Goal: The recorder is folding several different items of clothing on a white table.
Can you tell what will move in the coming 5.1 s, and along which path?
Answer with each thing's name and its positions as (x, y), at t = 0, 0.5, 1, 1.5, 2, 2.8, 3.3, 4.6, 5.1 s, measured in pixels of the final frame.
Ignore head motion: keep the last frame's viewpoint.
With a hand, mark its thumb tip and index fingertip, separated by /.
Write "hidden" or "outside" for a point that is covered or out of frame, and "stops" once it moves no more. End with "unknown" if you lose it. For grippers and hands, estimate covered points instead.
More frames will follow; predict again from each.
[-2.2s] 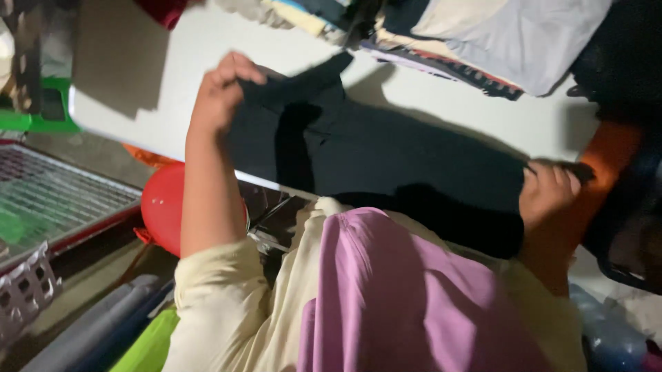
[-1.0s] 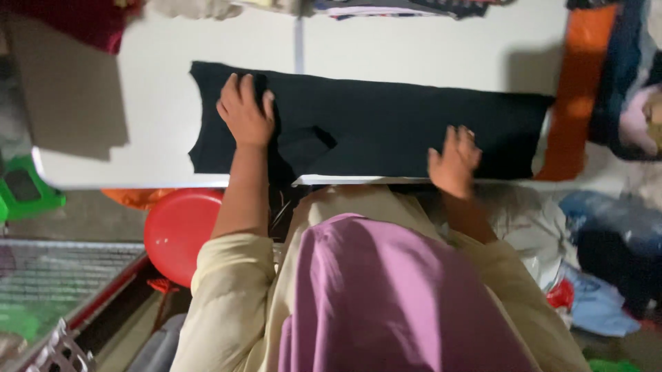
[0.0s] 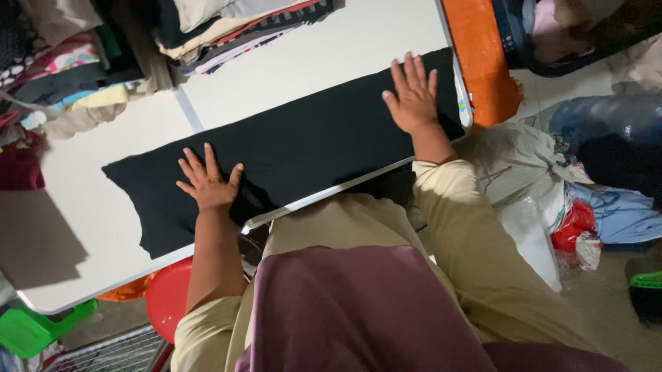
black T-shirt: (290, 153) (296, 154) (258, 158) (242, 168) (253, 168) (302, 147) (316, 149) (234, 188) (234, 183)
left hand: (243, 167)/(207, 142) (206, 176)/(175, 163) (146, 224)/(129, 217) (126, 219)/(135, 208) (178, 191)/(154, 174) (224, 178)/(193, 160) (277, 168)/(251, 147) (280, 170)/(245, 156) (314, 173)/(289, 152)
right hand: (385, 90)/(395, 57) (380, 106)/(388, 72) (292, 153)/(277, 136) (204, 154)/(210, 149) (197, 188)/(182, 166) (350, 121)/(355, 86) (435, 100)/(461, 70) (334, 178)/(325, 151) (342, 154)/(351, 130)

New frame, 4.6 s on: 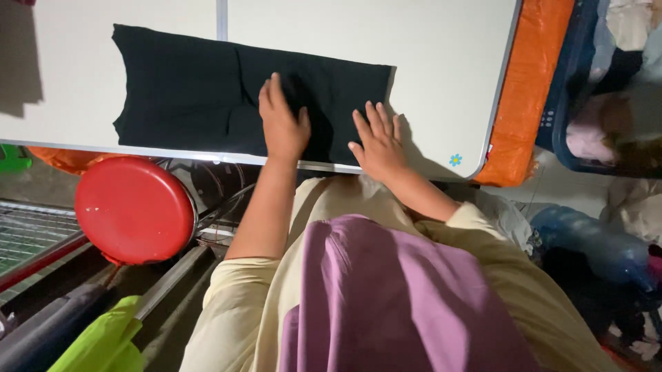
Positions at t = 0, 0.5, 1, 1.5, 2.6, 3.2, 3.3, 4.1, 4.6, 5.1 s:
black T-shirt: (253, 101) (251, 101) (362, 103) (341, 95) (355, 101) (343, 102) (344, 101) (336, 80) (344, 93) (365, 88)
left hand: (305, 110)/(282, 75) (334, 131)/(322, 98) (325, 135)/(315, 103) (294, 97)/(292, 87) (301, 75)/(299, 53) (285, 66)/(269, 37) (278, 72)/(268, 56) (250, 87)/(257, 83) (276, 129)/(264, 110) (317, 111)/(312, 101)
right hand: (352, 144)/(357, 113) (366, 128)/(385, 111) (458, 117)/(468, 94) (318, 144)/(324, 107) (414, 61)/(430, 62) (394, 106)/(425, 87) (395, 105)/(417, 99) (384, 167)/(369, 154) (387, 155)/(385, 151) (398, 138)/(409, 134)

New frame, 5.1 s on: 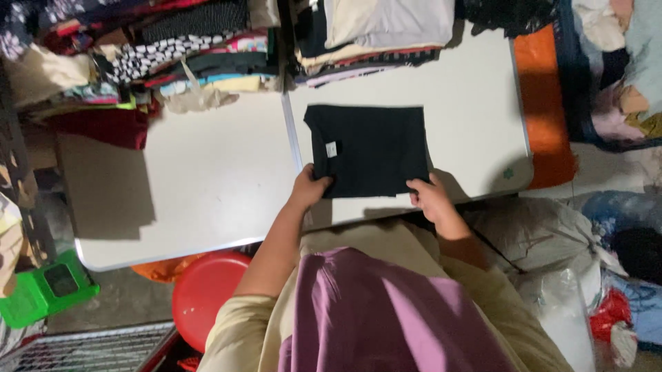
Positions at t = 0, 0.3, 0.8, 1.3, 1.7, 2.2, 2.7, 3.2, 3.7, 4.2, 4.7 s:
black T-shirt: (368, 150) (393, 129) outside outside stops
pale blue blouse: (644, 54) (644, 54) (644, 54) (644, 54) (644, 54) (644, 54) (644, 54) outside (544, 149) (485, 142) (414, 133)
left hand: (330, 181)/(324, 172) (337, 145)/(331, 137) (343, 8)/outside (338, 84)/(326, 81) (382, 175)/(374, 170) (402, 182)/(397, 177) (451, 186)/(445, 180) (463, 185)/(457, 176) (513, 137)/(510, 139) (495, 135)/(502, 125) (307, 146)/(315, 146)
right hand: (411, 183)/(421, 176) (449, 147)/(452, 131) (463, 2)/outside (447, 60)/(452, 52) (414, 164)/(415, 159) (463, 176)/(463, 170) (599, 140)/(604, 138) outside (509, 189)/(514, 187) (538, 144)/(547, 129) (647, 79)/(646, 73)

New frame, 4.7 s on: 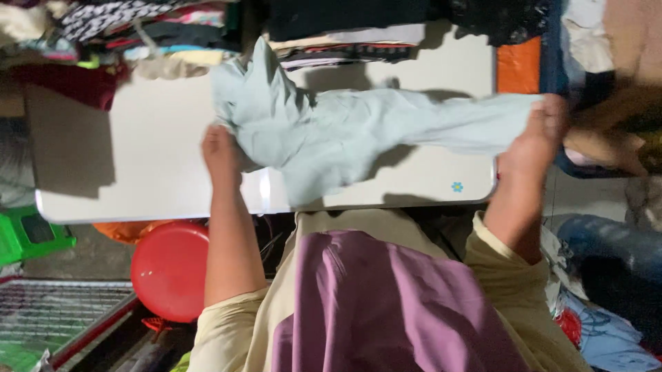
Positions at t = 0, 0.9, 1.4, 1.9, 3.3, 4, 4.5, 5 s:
pale blue blouse: (341, 129) (313, 123) (334, 134) (328, 142) (289, 154) (293, 145) (404, 127) (411, 104)
left hand: (220, 126)/(230, 128) (221, 166)/(214, 169) (201, 194)/(196, 193) (199, 185)/(200, 191) (209, 135)/(194, 115) (188, 70)/(201, 55) outside unknown
right hand: (544, 103)/(544, 98) (338, 161)/(341, 148) (406, 97)/(415, 82) (312, 136)/(314, 114) (351, 127)/(359, 121) (392, 159)/(402, 140) (545, 142)/(525, 116) (437, 252)/(436, 217)

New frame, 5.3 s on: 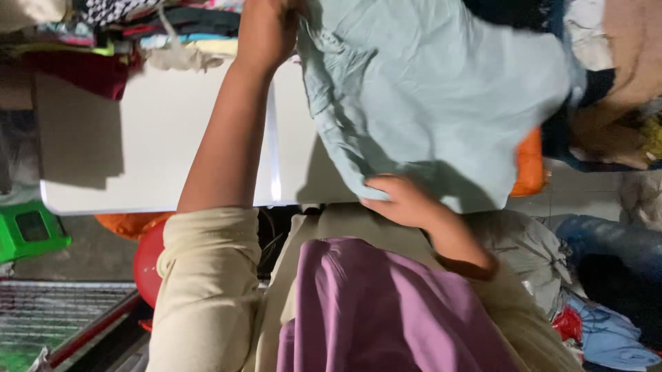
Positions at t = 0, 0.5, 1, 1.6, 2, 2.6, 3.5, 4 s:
pale blue blouse: (424, 98) (367, 121) (357, 118) (358, 119) (349, 128) (360, 124) (368, 110) (354, 112)
left hand: (287, 14)/(298, 6) (295, 127)/(286, 109) (231, 149)/(227, 144) (260, 110)/(258, 103) (231, 130)/(213, 116) (260, 106)/(237, 80) (293, 126)/(265, 107) (309, 137)/(282, 106)
right hand: (362, 203)/(366, 189) (306, 213)/(301, 198) (330, 193)/(329, 183) (331, 175)/(331, 168) (378, 168)/(377, 163) (477, 106)/(494, 84) (447, 126)/(470, 105) (397, 167)/(408, 150)

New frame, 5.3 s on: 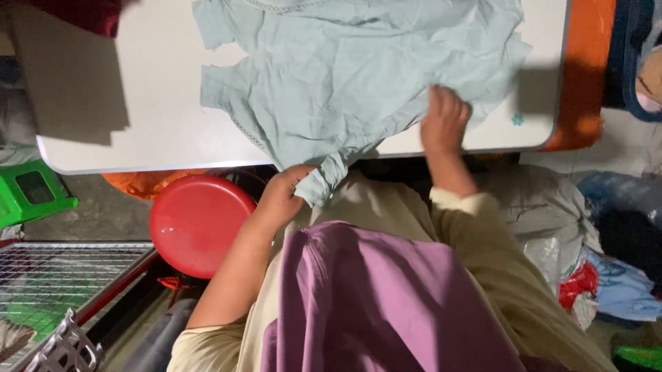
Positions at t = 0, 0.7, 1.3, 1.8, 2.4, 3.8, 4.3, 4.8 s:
pale blue blouse: (362, 72) (356, 93) (353, 79) (352, 95) (349, 97) (351, 97) (359, 98) (358, 94)
left hand: (304, 195)/(319, 172) (270, 169)/(277, 148) (245, 126)/(225, 125) (243, 145)/(225, 139) (283, 135)/(258, 110) (301, 136)/(296, 124) (318, 136)/(305, 124) (317, 121)/(317, 111)
right hand: (430, 115)/(436, 88) (488, 136)/(481, 133) (472, 110)/(492, 107) (486, 115)/(495, 103) (493, 37)/(507, 14) (364, 120)/(369, 103) (385, 132)/(390, 117) (481, 121)/(479, 118)

